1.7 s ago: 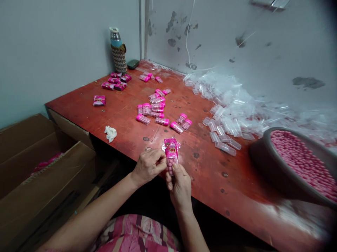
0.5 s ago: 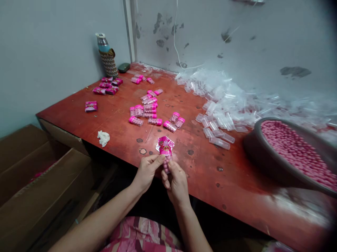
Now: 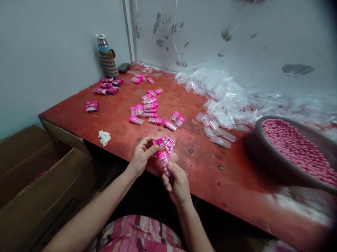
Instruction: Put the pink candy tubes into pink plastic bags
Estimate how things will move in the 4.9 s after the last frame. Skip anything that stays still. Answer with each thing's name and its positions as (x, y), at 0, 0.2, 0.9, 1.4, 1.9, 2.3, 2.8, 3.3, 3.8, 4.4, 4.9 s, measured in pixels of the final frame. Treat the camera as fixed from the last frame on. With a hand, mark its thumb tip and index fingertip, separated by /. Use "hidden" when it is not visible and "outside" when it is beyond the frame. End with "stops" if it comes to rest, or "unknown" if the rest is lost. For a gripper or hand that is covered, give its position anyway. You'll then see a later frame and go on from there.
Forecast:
pink-capped candy tube: (165, 162) (165, 162) (166, 161) (166, 162) (170, 158) (171, 158) (170, 159) (169, 160) (166, 160) (172, 158) (169, 159)
pink printed plastic bag: (161, 147) (161, 149) (163, 148) (164, 149) (167, 143) (170, 145) (168, 145) (169, 147) (165, 148) (172, 144) (167, 144)
left hand: (159, 147)/(157, 141) (160, 148)/(159, 145) (164, 149)/(160, 149) (167, 147)/(160, 149) (163, 147)/(163, 142) (164, 157)/(168, 154) (162, 156)/(165, 155) (162, 157)/(164, 159) (158, 159)/(158, 161) (159, 157)/(163, 158) (169, 152)/(171, 157)
right hand: (169, 161)/(163, 166) (170, 162)/(164, 167) (171, 162)/(165, 164) (170, 163)/(166, 164) (174, 159)/(170, 160) (175, 160)/(172, 160) (173, 160)/(171, 159) (173, 162)/(170, 161) (170, 163)/(168, 162) (176, 159)/(173, 160) (172, 160)/(170, 160)

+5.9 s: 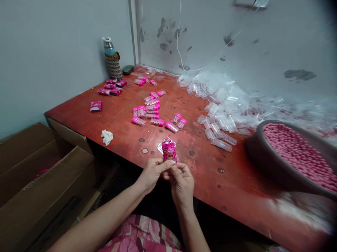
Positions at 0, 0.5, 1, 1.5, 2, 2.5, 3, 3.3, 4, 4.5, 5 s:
pink-capped candy tube: (170, 156) (121, 143) hidden hidden hidden hidden hidden hidden hidden hidden hidden
pink printed plastic bag: (169, 152) (119, 141) (41, 169) hidden hidden hidden hidden hidden hidden hidden hidden
pink-capped candy tube: (182, 124) (182, 124) (182, 124) (182, 124) (182, 124) (182, 124) (187, 125) (173, 154) stops
pink printed plastic bag: hidden hidden hidden (168, 145) (174, 144) (164, 150) (155, 145) (158, 140) (166, 139) (170, 139) (169, 140)
left hand: (173, 162)/(172, 169) (120, 153)/(126, 151) (108, 139)/(110, 135) (166, 148)/(167, 140) (170, 149)/(170, 138) (164, 150)/(164, 155) (156, 141)/(155, 144) (157, 138)/(157, 139) (169, 142)/(169, 146) (175, 147)/(174, 151) (174, 148)/(174, 152)
right hand: (173, 166)/(175, 166) (163, 164)/(167, 162) (165, 163)/(164, 167) (181, 156)/(180, 160) (178, 144)/(182, 139) (181, 127)/(180, 131) (186, 126)/(187, 129) (173, 157)/(174, 155) (172, 157)/(173, 156) (174, 158)/(175, 157) (175, 159)/(178, 155)

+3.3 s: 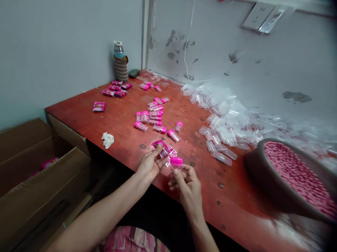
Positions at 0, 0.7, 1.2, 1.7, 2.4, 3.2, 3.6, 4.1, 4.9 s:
pink printed plastic bag: (161, 148) (171, 150) (176, 151) (174, 151) (176, 158) (52, 162) hidden hidden hidden
pink-capped candy tube: (173, 135) (173, 135) (173, 135) (173, 135) (173, 135) (173, 135) (173, 135) (173, 135) (170, 163)
pink printed plastic bag: hidden hidden hidden hidden hidden (170, 155) (171, 152) (171, 157) (155, 145)
left hand: (161, 146)/(160, 147) (175, 154)/(173, 157) (180, 159)/(178, 163) (179, 160)/(178, 164) (179, 165)/(179, 172) (150, 149)/(149, 140) (168, 156)/(173, 152) (170, 160)/(170, 163) (155, 143)/(155, 144)
right hand: (177, 170)/(178, 167) (176, 170)/(177, 168) (178, 170)/(178, 169) (178, 171)/(181, 167) (179, 174)/(182, 171) (186, 165)/(184, 167) (182, 160)/(182, 159) (175, 155)/(175, 150) (171, 167)/(170, 169)

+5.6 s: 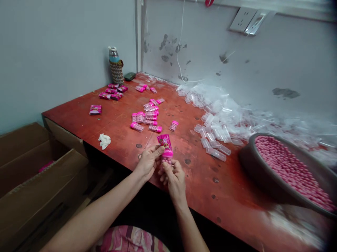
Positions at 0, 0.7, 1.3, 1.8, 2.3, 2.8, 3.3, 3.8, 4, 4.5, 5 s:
pink printed plastic bag: (164, 143) (169, 144) (168, 149) (164, 152) (44, 163) hidden hidden hidden hidden hidden hidden
pink-capped candy tube: (174, 126) (174, 126) (174, 126) (174, 126) (174, 126) (174, 126) (174, 126) (174, 125) (173, 127) (168, 157) (167, 160)
pink printed plastic bag: hidden hidden hidden hidden (165, 152) (167, 150) (165, 153) (154, 147) (151, 143) (151, 143) (158, 146)
left hand: (166, 148)/(166, 149) (171, 155)/(172, 158) (172, 159)/(172, 168) (170, 162)/(170, 168) unknown
right hand: (165, 162)/(165, 164) (169, 163)/(169, 165) (171, 164)/(169, 170) (170, 163)/(172, 162) (180, 159)/(178, 162) (176, 155)/(176, 155) (170, 150)/(172, 146) (171, 124)/(178, 126) (172, 127)/(177, 128) (174, 159)/(168, 161) (170, 164)/(165, 163)

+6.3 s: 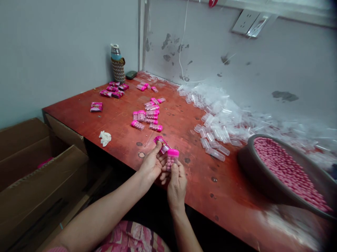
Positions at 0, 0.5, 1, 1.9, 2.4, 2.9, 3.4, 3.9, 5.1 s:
pink-capped candy tube: (172, 159) (173, 159) (176, 159) (185, 153) (191, 150) (183, 147) (178, 161) (172, 164) (175, 163)
pink printed plastic bag: (162, 144) (163, 143) (165, 142) (172, 155) (177, 162) (172, 158) (164, 150) (168, 148) (172, 147)
left hand: (161, 143)/(163, 147) (166, 144)/(166, 148) (169, 147)/(168, 149) (176, 161)/(177, 155) (176, 166)/(176, 161) (174, 161)/(172, 167) (161, 147)/(162, 149) (167, 147)/(167, 152) (174, 156)/(173, 163)
right hand: (175, 164)/(169, 161) (175, 164)/(169, 162) (177, 165)/(174, 159) (180, 158)/(183, 156) (182, 154)/(185, 153) (175, 152)/(180, 151) (176, 168)/(173, 170) (170, 168)/(167, 169) (172, 167)/(170, 173)

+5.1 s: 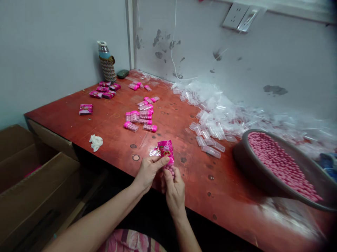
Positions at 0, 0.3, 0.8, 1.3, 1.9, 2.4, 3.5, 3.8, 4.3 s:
pink-capped candy tube: (170, 166) (169, 165) (166, 165) (165, 166) (163, 173) (165, 161) (163, 166) (164, 167) (166, 162)
pink printed plastic bag: (166, 149) (166, 150) (165, 151) (164, 151) (171, 160) (163, 145) (162, 149) (162, 150) (165, 157)
left hand: (168, 159)/(168, 166) (169, 161)/(170, 171) (167, 164)/(167, 170) (165, 160)/(168, 166) (168, 167)/(166, 172) (158, 157)/(161, 151) (162, 156)/(164, 163) (165, 159)/(164, 167) (169, 167)/(169, 175)
right hand: (167, 170)/(165, 176) (168, 169)/(164, 174) (169, 168)/(166, 176) (167, 169)/(162, 174) (178, 154)/(177, 154) (169, 169)/(168, 166) (165, 173)/(165, 171) (166, 174)/(165, 172) (169, 172)/(170, 172)

